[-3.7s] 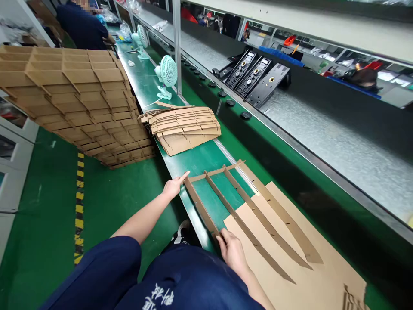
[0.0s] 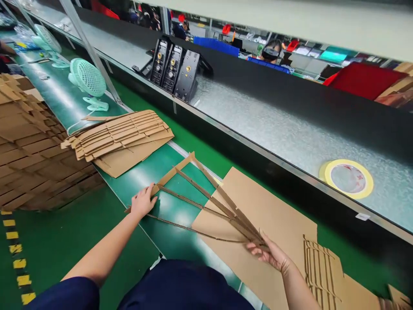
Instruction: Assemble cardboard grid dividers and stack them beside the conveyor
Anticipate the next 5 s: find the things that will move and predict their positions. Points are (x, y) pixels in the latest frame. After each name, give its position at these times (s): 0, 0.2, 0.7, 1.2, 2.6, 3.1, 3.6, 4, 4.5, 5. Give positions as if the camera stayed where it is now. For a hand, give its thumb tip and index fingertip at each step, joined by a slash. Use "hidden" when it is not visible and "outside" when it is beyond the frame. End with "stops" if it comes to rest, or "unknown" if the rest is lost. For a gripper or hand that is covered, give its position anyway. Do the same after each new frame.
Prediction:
slotted cardboard strip: hidden hidden hidden hidden hidden (143, 140) (173, 151) (215, 222) (291, 261) (271, 244)
left hand: (156, 196)/(153, 183) (154, 200)/(152, 187) (153, 203)/(151, 190) (152, 206)/(151, 191) (131, 160)/(135, 156) (131, 143)/(133, 139) (141, 153)/(146, 153) (197, 226)/(208, 225) (233, 302)/(237, 303) (230, 301)/(235, 303)
right hand: (259, 229)/(250, 237) (276, 217)/(274, 218) (265, 204)/(266, 201) (243, 252)/(241, 252) unknown

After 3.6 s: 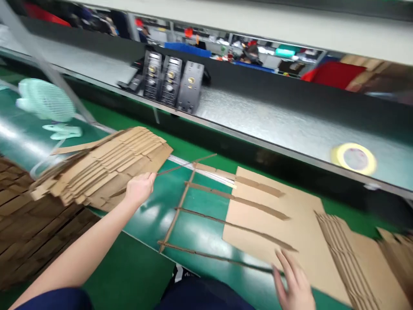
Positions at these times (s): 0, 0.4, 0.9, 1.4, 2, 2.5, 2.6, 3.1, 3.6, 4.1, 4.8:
cardboard grid divider: (226, 213) (226, 213) (218, 213) stops
slotted cardboard strip: (184, 166) (290, 243) (366, 262) (324, 243) (323, 244) (316, 233) (317, 235) (317, 240) (309, 240) (308, 240) (300, 234)
left hand: (151, 179)/(154, 177) (243, 238)/(250, 233) (286, 292)/(287, 291) (282, 293)/(286, 292) (284, 293)/(288, 291) (284, 294)/(287, 294) (284, 295)/(287, 295) (282, 247)/(284, 247) (280, 247)/(286, 245) (283, 226)/(287, 219) (277, 214)/(278, 214)

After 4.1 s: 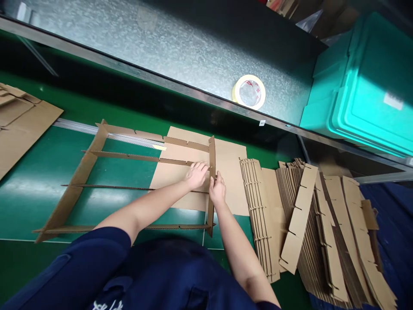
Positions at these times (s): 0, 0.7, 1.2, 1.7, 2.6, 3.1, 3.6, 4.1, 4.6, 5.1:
cardboard grid divider: (142, 177) (143, 176) (146, 175) (145, 178) (145, 182) (157, 181) (143, 180) (133, 181) stops
slotted cardboard strip: (212, 183) (210, 182) (210, 176) (209, 176) (210, 188) (209, 184) (194, 181) stops
slotted cardboard strip: hidden hidden hidden hidden hidden hidden hidden (12, 152) (9, 152) (196, 173)
left hand: (205, 176)/(210, 169) (205, 167)/(207, 167) (201, 147)/(212, 134) (201, 145)/(211, 140) (152, 195)/(153, 180) (120, 205)/(120, 192) outside outside outside (105, 216)/(107, 195)
right hand: (213, 178)/(217, 172) (211, 179)/(215, 172) (212, 179)/(215, 173) (211, 177)/(214, 172) (208, 201)/(215, 189) (205, 214)/(210, 199) (144, 217)/(151, 204) (112, 217)/(119, 206) (104, 220)/(112, 211) (172, 208)/(181, 201)

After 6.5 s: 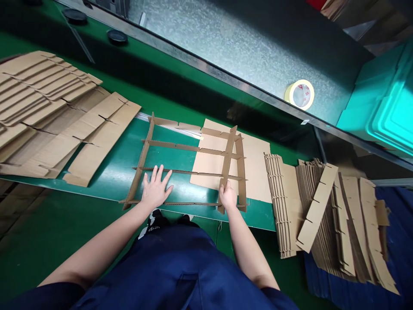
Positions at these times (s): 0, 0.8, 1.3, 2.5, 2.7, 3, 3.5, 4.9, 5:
cardboard grid divider: hidden (190, 164) (186, 170) (185, 167) (185, 168) (184, 167) (185, 168) (180, 169) (181, 168)
right hand: (222, 185)/(226, 182) (228, 171)/(230, 166) (227, 167)/(225, 171) (226, 156)/(228, 152) stops

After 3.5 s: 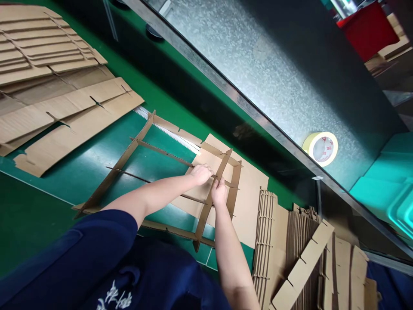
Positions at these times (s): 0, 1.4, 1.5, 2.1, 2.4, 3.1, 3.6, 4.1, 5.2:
left hand: (205, 175)/(209, 176) (216, 153)/(226, 152) (216, 153)/(226, 152) (206, 178)/(210, 177) (204, 177)/(211, 177) (196, 206)/(202, 203) (195, 202)/(203, 202) (197, 250)/(206, 244) (192, 243)/(204, 239)
right hand: (218, 181)/(221, 177) (216, 181)/(220, 176) (216, 181)/(220, 176) (216, 180)/(220, 175) (214, 180)/(219, 175) (215, 179)/(218, 176) (211, 192)/(219, 183) (209, 188)/(216, 184) (208, 174)/(217, 167)

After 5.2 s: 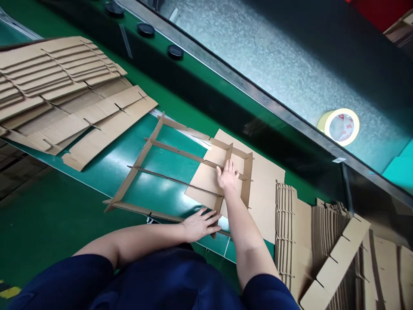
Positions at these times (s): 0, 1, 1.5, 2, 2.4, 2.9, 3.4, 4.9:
cardboard grid divider: (188, 175) (194, 180) (199, 188) (183, 178) (180, 174) (180, 174) (180, 174) (185, 175)
slotted cardboard strip: (114, 131) (117, 123) (174, 136) (217, 175) (211, 175) (207, 175) (203, 174) (200, 169)
left hand: (209, 232)/(221, 228) (107, 145)/(93, 132) (149, 185)/(139, 169) (179, 202)/(181, 183) (178, 201)/(181, 183) (177, 201)/(182, 183) (177, 201)/(182, 183) (188, 221)/(194, 207)
right hand: (220, 166)/(228, 160) (229, 199)/(235, 189) (176, 200)/(180, 183) (204, 199)/(209, 189) (196, 194)/(203, 188) (195, 194)/(204, 186) (192, 188)/(201, 183) (199, 150)/(208, 146)

